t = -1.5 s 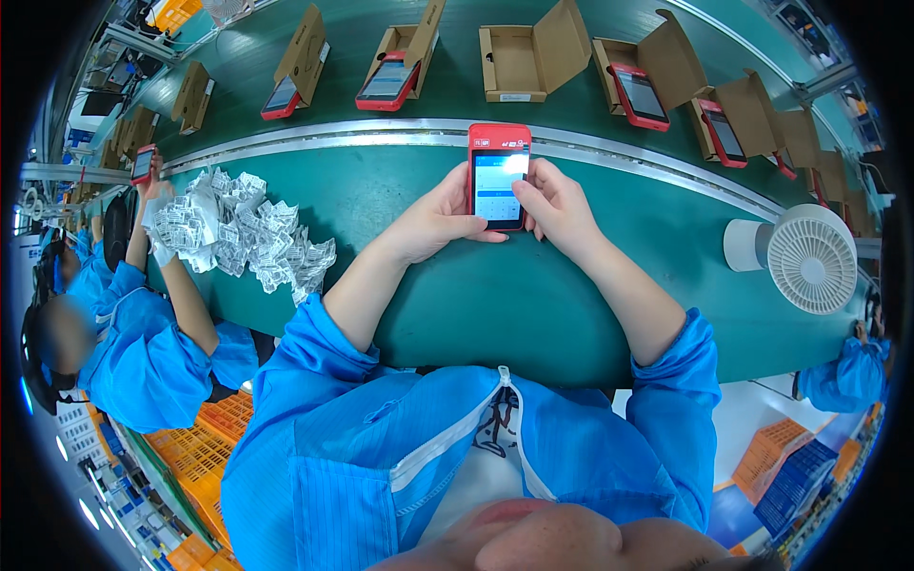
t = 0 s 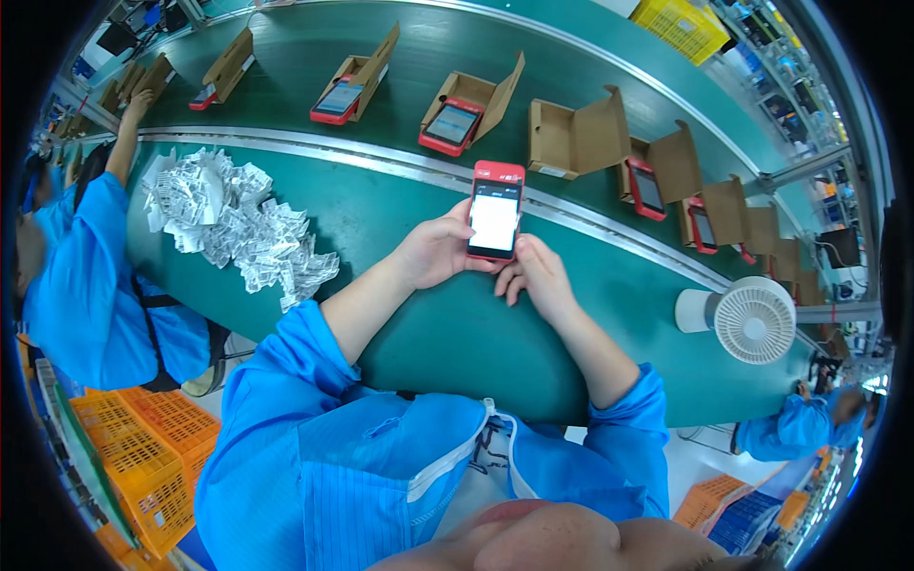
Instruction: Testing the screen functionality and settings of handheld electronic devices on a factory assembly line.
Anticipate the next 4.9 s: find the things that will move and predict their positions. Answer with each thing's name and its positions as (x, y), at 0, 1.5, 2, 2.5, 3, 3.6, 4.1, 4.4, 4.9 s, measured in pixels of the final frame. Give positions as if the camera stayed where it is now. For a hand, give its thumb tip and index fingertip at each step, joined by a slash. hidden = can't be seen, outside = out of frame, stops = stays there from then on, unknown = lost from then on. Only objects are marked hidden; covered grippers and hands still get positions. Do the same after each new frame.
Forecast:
red handheld terminal: (496, 211) (604, 177) stops
red handheld terminal: (451, 126) (451, 126) (473, 208) (493, 229) (492, 232) (495, 232) (492, 234) (489, 233) (463, 202)
left hand: (475, 227)/(499, 191) (493, 250)/(513, 245) (455, 190)/(496, 199) (469, 266)/(492, 215) (471, 270)/(493, 216) (473, 271)/(494, 215) (471, 271)/(491, 217) (468, 266)/(489, 215) (447, 218)/(478, 187)
right hand: (530, 236)/(510, 246) (496, 149)/(485, 167) (515, 231)/(519, 210) (496, 240)/(499, 217) (498, 235)/(498, 225) (497, 235)/(499, 228) (496, 232)/(495, 229) (502, 224)/(494, 230) (501, 230)/(480, 241)

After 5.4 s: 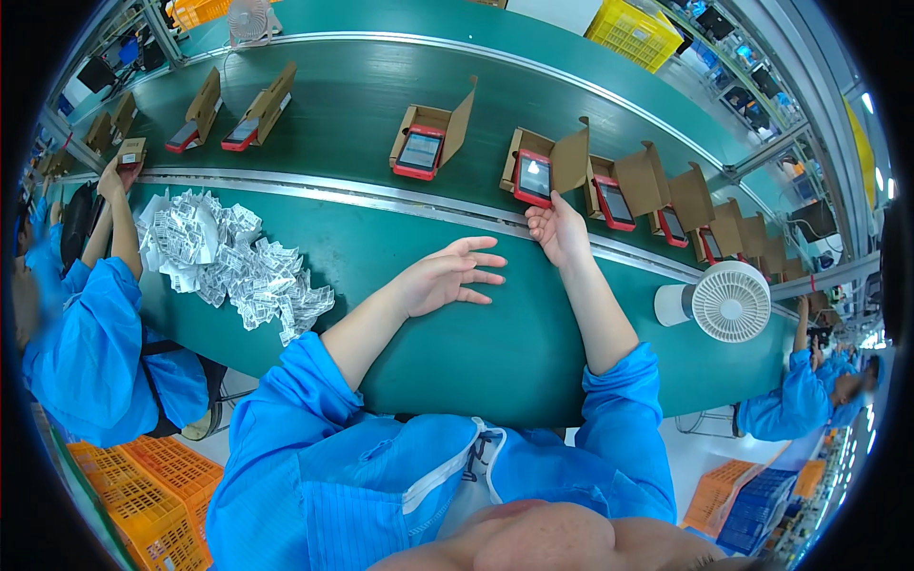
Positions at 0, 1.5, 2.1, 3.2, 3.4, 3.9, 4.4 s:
red handheld terminal: (533, 176) (583, 191) stops
red handheld terminal: (418, 151) (470, 234) (474, 258) (466, 260) (465, 258) (468, 266) (455, 245)
left hand: (479, 257)/(500, 242) (429, 212)/(481, 217) (466, 291)/(485, 237) (464, 291)/(480, 238) (466, 288)/(480, 238) (469, 293)/(483, 243) (458, 260)/(472, 221)
right hand: (562, 191)/(541, 202) (499, 272)/(491, 265) (492, 275)/(494, 242) (489, 262)/(487, 260) (487, 263)/(485, 258) (493, 259)/(487, 258) (503, 252)/(488, 258)

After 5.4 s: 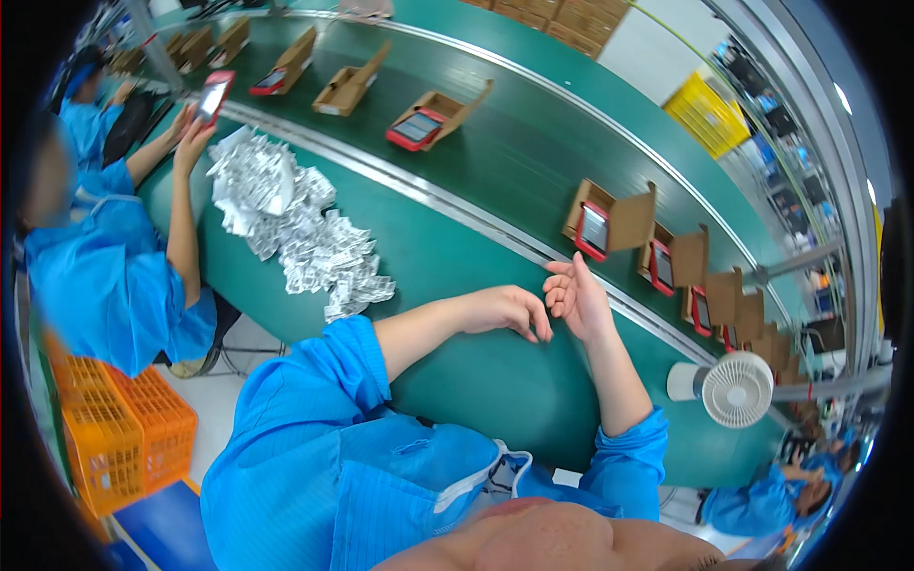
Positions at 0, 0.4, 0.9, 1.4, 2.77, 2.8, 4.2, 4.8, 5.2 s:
red handheld terminal: (416, 128) (416, 128) (420, 132) (460, 217) (567, 296) (568, 296) (575, 302) (556, 264) (513, 196)
left hand: (532, 326)/(549, 328) (520, 335)/(530, 349) (526, 328)/(537, 339) (526, 260)/(552, 279) (513, 320)/(545, 280) (514, 320)/(545, 279) (517, 322)/(544, 284) (514, 243)/(548, 251) (542, 293)/(555, 266)
right hand: (587, 252)/(558, 264) (447, 161)/(431, 177) (442, 143)/(430, 155) (512, 262)/(500, 270) (544, 299)/(541, 289) (544, 298)/(541, 291) (548, 295)/(538, 294) (556, 293)/(532, 297) (549, 217)/(531, 233)

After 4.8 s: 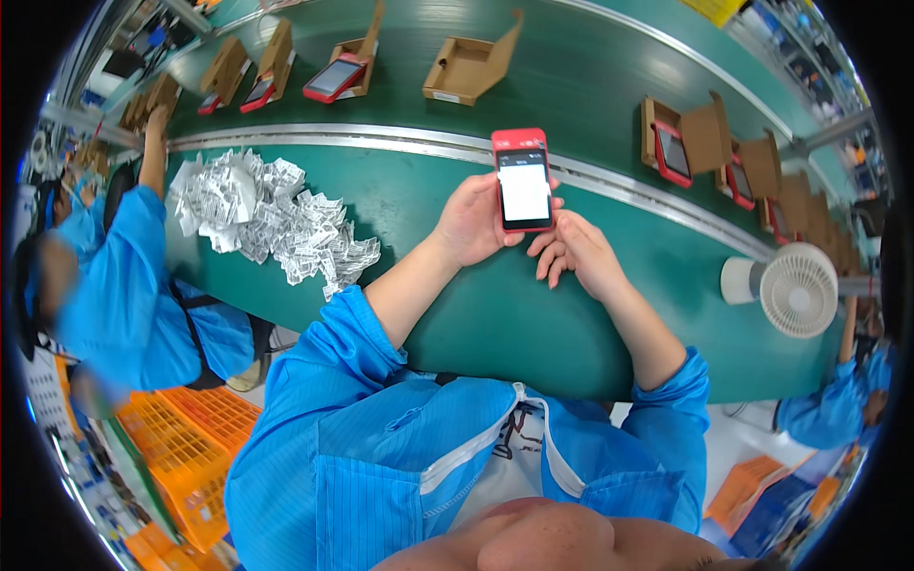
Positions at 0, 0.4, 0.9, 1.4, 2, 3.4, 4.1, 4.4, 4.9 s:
red handheld terminal: (523, 180) (496, 112) (569, 107) stops
red handheld terminal: (334, 77) (334, 77) (334, 77) (334, 77) (334, 77) (334, 77) (334, 77) (334, 77) (430, 80)
left hand: (499, 165)/(549, 164) (549, 215)/(564, 178) (560, 222)/(571, 206) (524, 185)/(553, 190) (527, 189)/(546, 194) (525, 184)/(544, 189) (524, 180)/(546, 194) (503, 156)/(552, 181) (551, 236)/(548, 258)
right hand: (571, 211)/(547, 220) (535, 124)/(520, 147) (514, 104)/(496, 121) (481, 235)/(488, 193) (484, 229)/(490, 193) (483, 222)/(486, 189) (485, 218)/(494, 190) (480, 132)/(476, 168) (442, 78)/(421, 93)

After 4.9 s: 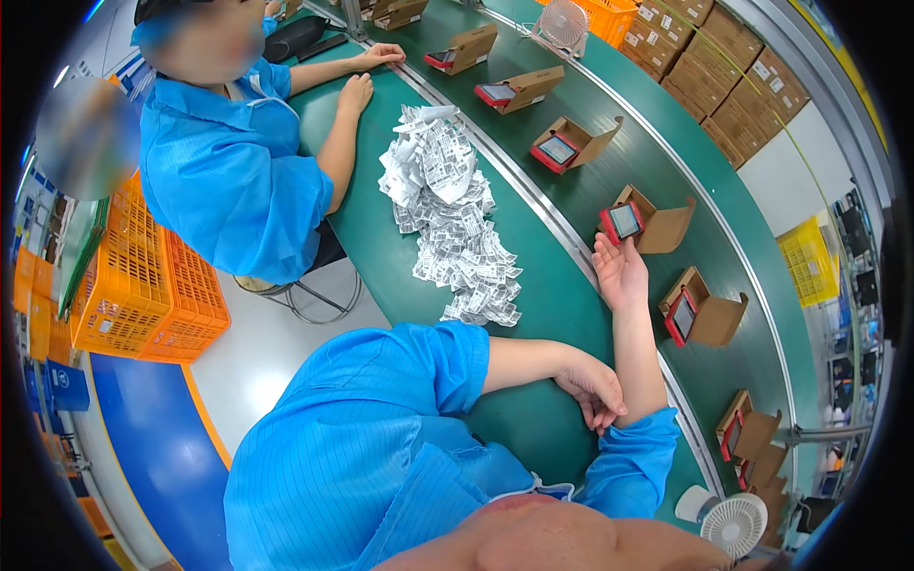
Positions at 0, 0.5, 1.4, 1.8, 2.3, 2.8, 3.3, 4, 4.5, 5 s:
red handheld terminal: (621, 221) (623, 243) (665, 375) (654, 375) (648, 371) (640, 364) (631, 361) (625, 356) (619, 356) (622, 337)
left hand: (628, 410)/(612, 422) (632, 404)/(619, 415) (631, 341)/(643, 345) (606, 376)/(635, 343) (595, 371)/(635, 343) (600, 374)/(634, 345) (593, 373)/(631, 344) (596, 373)/(630, 344) (595, 374)/(630, 346) (618, 343)/(639, 331)
right hand: (638, 235)/(616, 231) (650, 267)/(632, 274) (639, 378)/(653, 362) (625, 377)/(628, 360) (626, 375)/(628, 359) (622, 372)/(624, 359) (627, 364)/(618, 364) (623, 365)/(618, 363) (630, 363)/(618, 363) (636, 368)/(616, 370)

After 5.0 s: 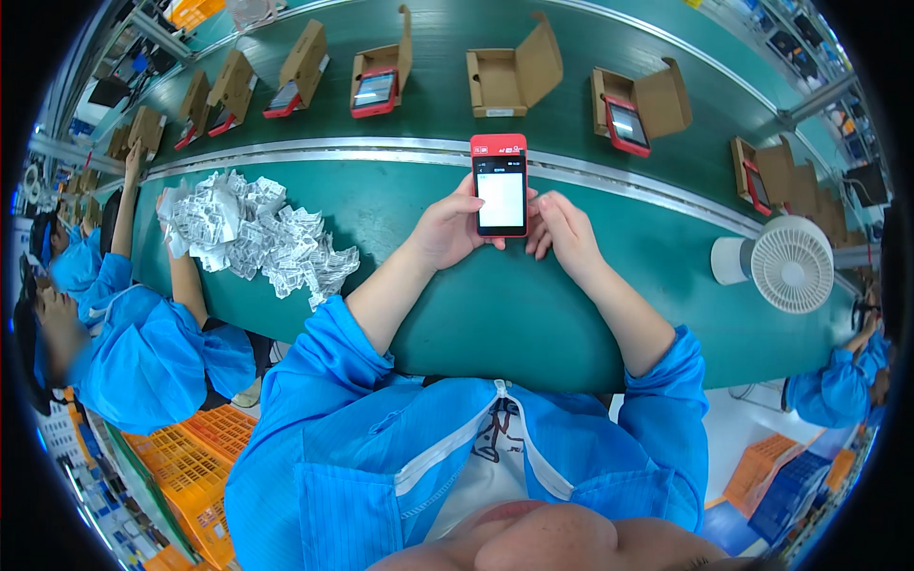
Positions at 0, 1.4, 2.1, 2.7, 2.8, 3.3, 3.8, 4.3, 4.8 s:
red handheld terminal: (500, 186) (565, 105) stops
red handheld terminal: (374, 93) (331, 120) (309, 212) (386, 223) (404, 211) (462, 180) (473, 182) (477, 183) (481, 183)
left hand: (489, 200)/(512, 164) (528, 243)/(535, 252) (484, 160)/(524, 172) (462, 153)/(525, 167) (460, 158)/(522, 176) (481, 219)/(505, 173) (487, 234)/(503, 174) stops
right hand: (548, 200)/(534, 217) (423, 89)/(409, 112) (513, 153)/(494, 177) (547, 201)/(558, 163) (539, 190)/(544, 153) (514, 204)/(510, 180) (510, 199)/(507, 183) stops

